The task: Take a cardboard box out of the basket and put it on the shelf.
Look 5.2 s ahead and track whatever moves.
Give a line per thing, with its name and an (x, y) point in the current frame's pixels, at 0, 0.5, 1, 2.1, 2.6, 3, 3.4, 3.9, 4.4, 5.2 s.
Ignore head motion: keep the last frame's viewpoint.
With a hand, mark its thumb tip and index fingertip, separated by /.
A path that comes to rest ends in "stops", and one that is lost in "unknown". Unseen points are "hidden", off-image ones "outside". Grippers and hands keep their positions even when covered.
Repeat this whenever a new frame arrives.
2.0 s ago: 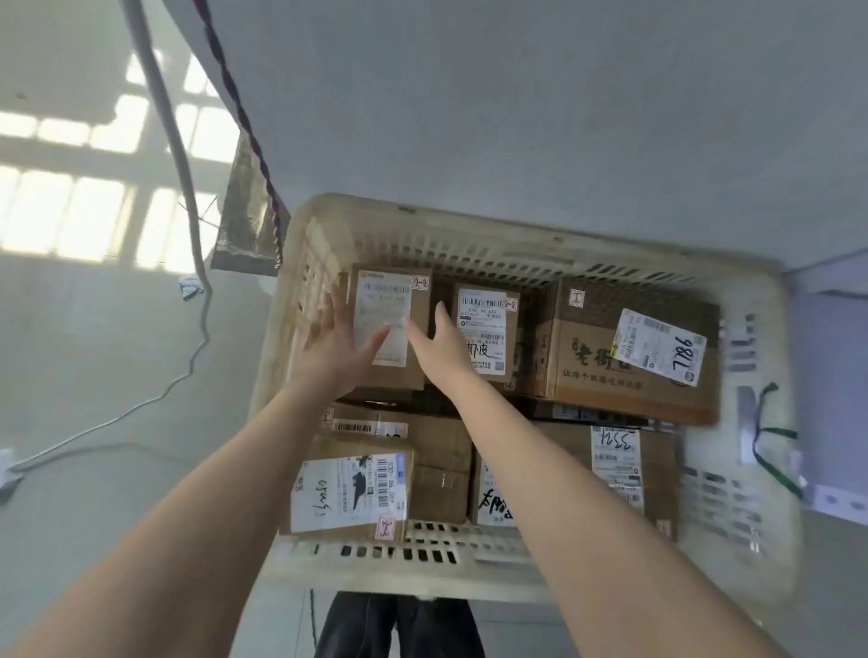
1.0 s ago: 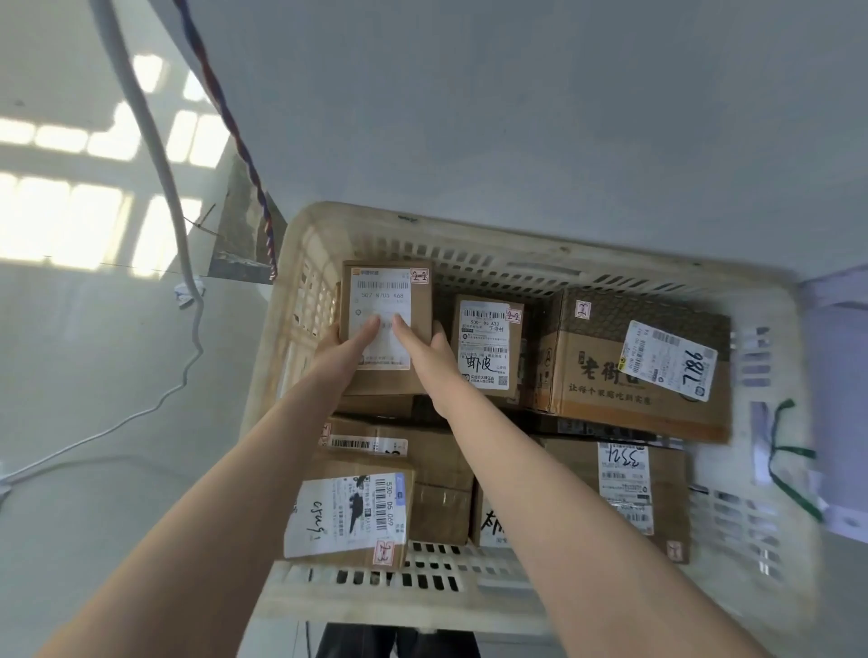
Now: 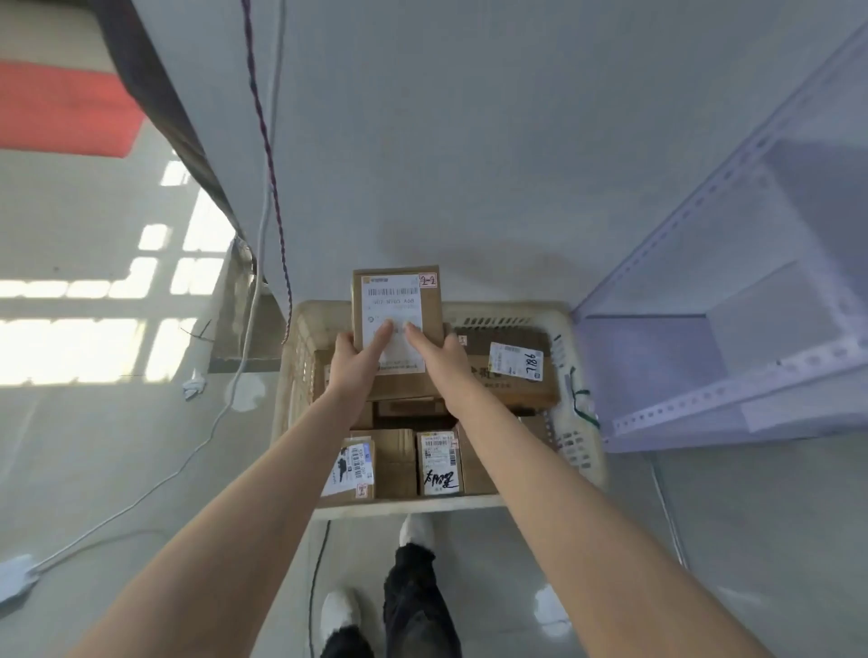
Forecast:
brown cardboard box with white shipping label: (397, 330) (506, 314) (775, 394) outside outside outside outside outside outside (824, 400)
left hand: (392, 323)/(371, 328) (499, 311)/(471, 299) (779, 384)/(709, 356) outside outside outside outside outside outside (813, 422)/(788, 400)
right hand: (404, 324)/(419, 325) (515, 314)/(528, 304) (812, 396)/(771, 371) outside outside outside outside outside outside (820, 422)/(823, 400)

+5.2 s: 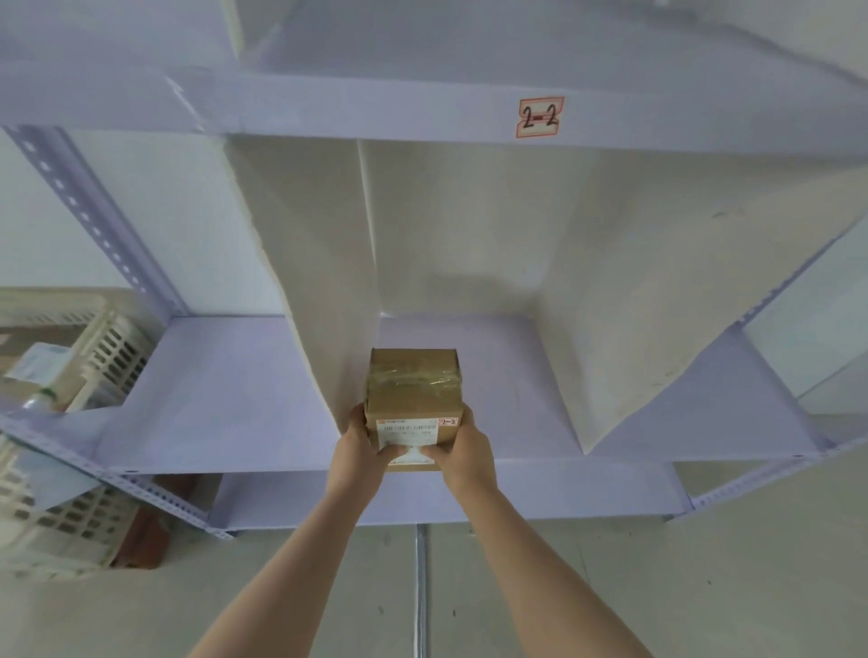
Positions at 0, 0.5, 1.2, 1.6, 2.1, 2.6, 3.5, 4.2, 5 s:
brown cardboard box with white shipping label: (414, 407) (412, 400) (413, 352) (410, 318) (404, 296) (405, 296) (400, 299) (400, 299) hidden
left hand: (403, 447)/(374, 411) (406, 448)/(376, 440) (405, 412)/(389, 389) (398, 360)/(394, 348) (395, 335)/(390, 324) (398, 353)/(378, 337) (413, 496)/(379, 400) unknown
right hand: (422, 447)/(442, 413) (416, 449)/(449, 413) (431, 403)/(436, 379) (419, 372)/(427, 351) (404, 357)/(421, 328) (411, 361)/(443, 329) (440, 451)/(468, 374) outside outside

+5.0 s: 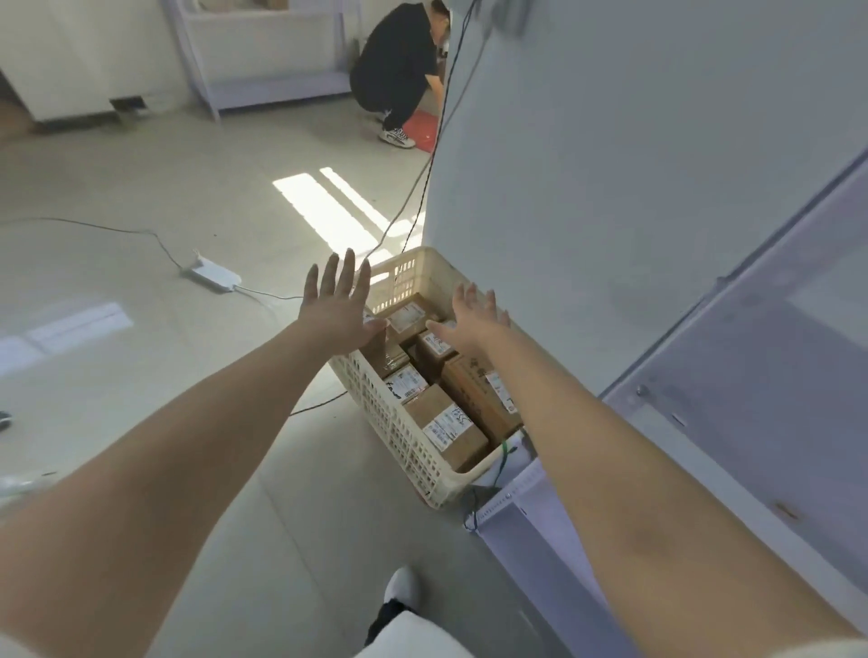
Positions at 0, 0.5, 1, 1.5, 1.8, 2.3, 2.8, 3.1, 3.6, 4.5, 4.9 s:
small cardboard box with black animal picture on label: (361, 328) (361, 328) (361, 328) (361, 328) (360, 323) (367, 315) (412, 295) (436, 270) (481, 257) (476, 462) outside
left hand: (386, 316)/(364, 258) (378, 256)/(363, 215) (367, 276)/(354, 258) (368, 312)/(392, 294) (356, 328)/(382, 324) (375, 321)/(385, 319) (417, 286)/(408, 294) (437, 269)/(433, 266) (478, 255)/(477, 253) (473, 457)/(496, 446) outside
right hand: (428, 324)/(461, 281) (413, 255)/(437, 229) (385, 259)/(408, 248) (378, 318)/(399, 335) (353, 332)/(370, 349) (367, 323)/(379, 343) (411, 292)/(423, 307) (436, 269)/(446, 281) (480, 257)/(492, 269) (478, 466)/(491, 493) outside

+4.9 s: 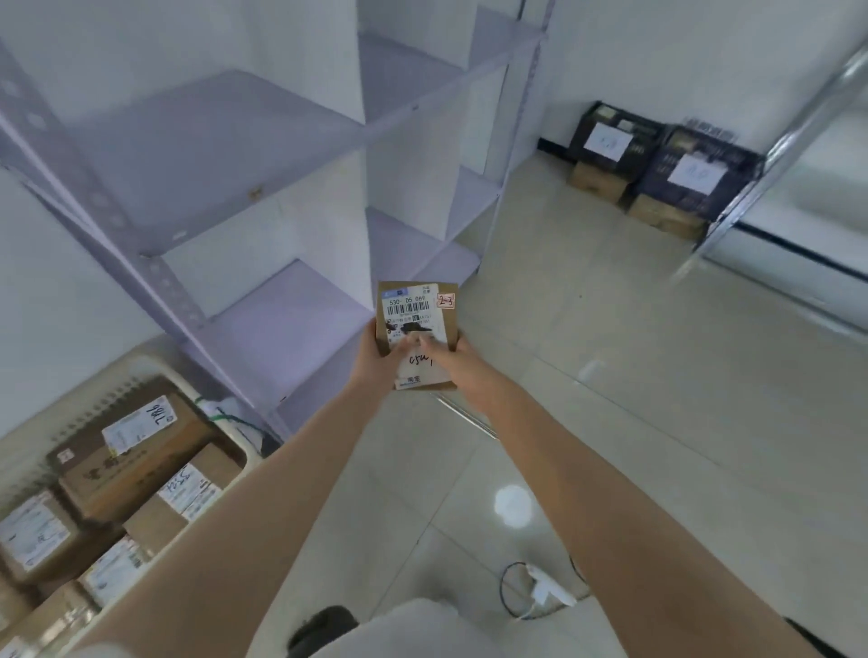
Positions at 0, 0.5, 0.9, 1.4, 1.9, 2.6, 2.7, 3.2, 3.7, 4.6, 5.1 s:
small cardboard box with black animal picture on label: (418, 335) (485, 233) (525, 173) (563, 133) (533, 118) (480, 169) (473, 177) (452, 203) (451, 203) (440, 200) (439, 199)
left hand: (413, 338)/(400, 321) (484, 233)/(469, 227) (524, 177)/(511, 171) (560, 135)/(542, 133) (529, 124)/(506, 122) (479, 178)/(461, 176) (471, 188)/(454, 184) (451, 215)/(437, 211) (450, 213)/(436, 210) (444, 219)/(426, 210) (441, 213)/(430, 216)
right hand: (419, 340)/(428, 333) (483, 238)/(493, 240) (523, 182)/(530, 186) (561, 142)/(559, 142) (533, 116)/(521, 127) (483, 177)/(473, 169) (476, 187)/(466, 177) (457, 213)/(451, 197) (456, 212)/(450, 196) (444, 209)/(442, 186) (447, 208)/(442, 196)

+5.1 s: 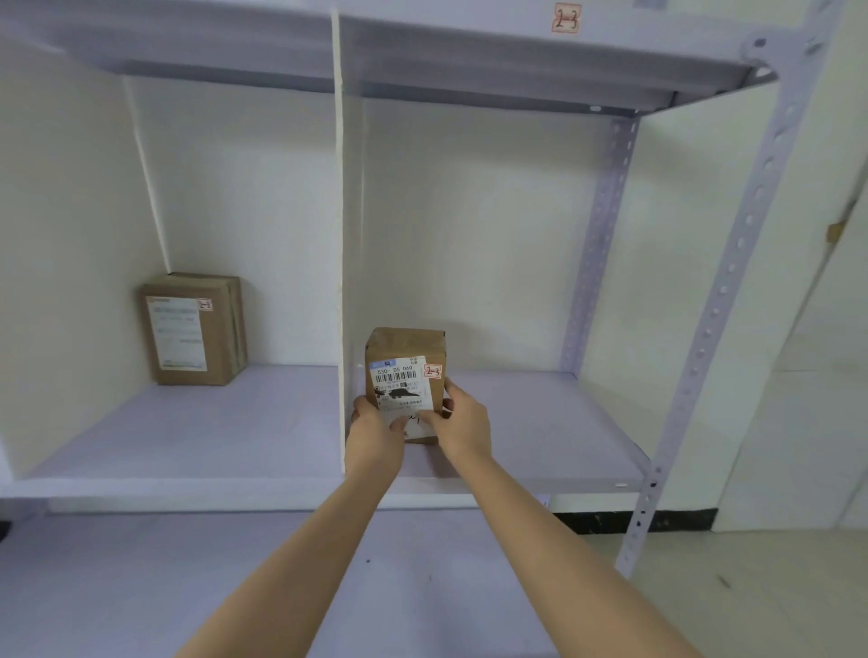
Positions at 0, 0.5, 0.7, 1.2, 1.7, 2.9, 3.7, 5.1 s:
small cardboard box with black animal picture on label: (406, 384) (404, 368) (403, 358) (398, 342) (399, 340) (402, 271) (402, 271) hidden
left hand: (399, 418)/(374, 408) (395, 391)/(375, 391) (394, 382)/(373, 381) (392, 362)/(371, 363) (390, 359)/(368, 360) (449, 313)/(430, 275) outside unknown
right hand: (418, 415)/(425, 386) (415, 395)/(424, 370) (413, 386)/(422, 361) (411, 367)/(416, 348) (410, 362)/(416, 349) (461, 313)/(481, 292) (94, 201)/(201, 192) outside

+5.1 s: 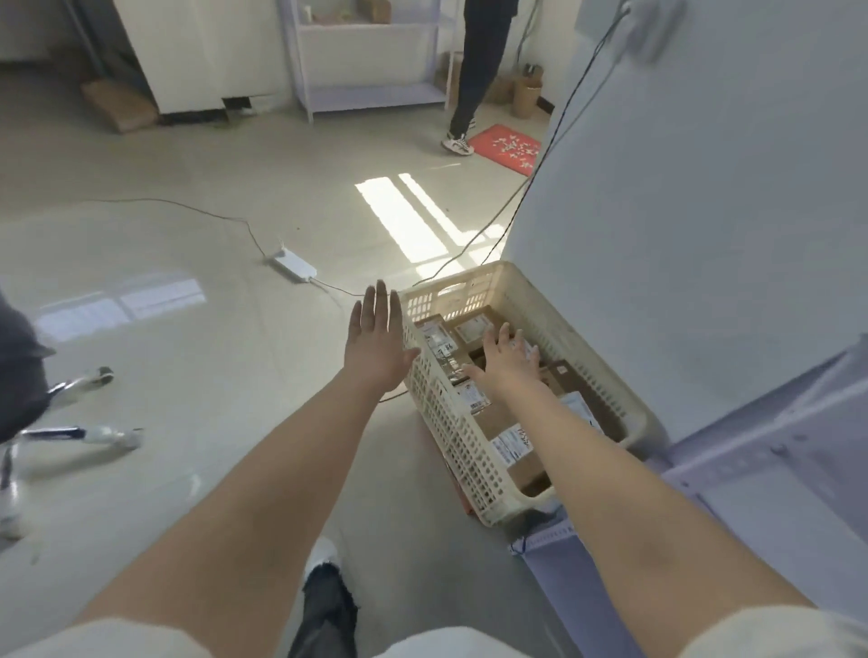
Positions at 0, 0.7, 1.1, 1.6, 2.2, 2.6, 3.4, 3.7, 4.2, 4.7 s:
small cardboard box with handwritten Chinese characters on label: hidden (514, 350) (514, 350) (514, 356) (517, 344) (535, 306) (565, 344) (579, 526) outside outside
left hand: (420, 342)/(388, 289) (499, 283)/(500, 249) (509, 314)/(507, 288) (514, 340)/(499, 329) (517, 339)/(506, 335) (533, 300)/(528, 302) (554, 333)/(564, 333) (562, 506)/(580, 503) outside outside
right hand: (465, 363)/(492, 324) (511, 317)/(535, 312) (516, 330)/(537, 334) (519, 355)/(536, 373) (522, 336)/(531, 355) (537, 299)/(543, 317) (563, 342)/(574, 355) (574, 531)/(585, 550) outside outside

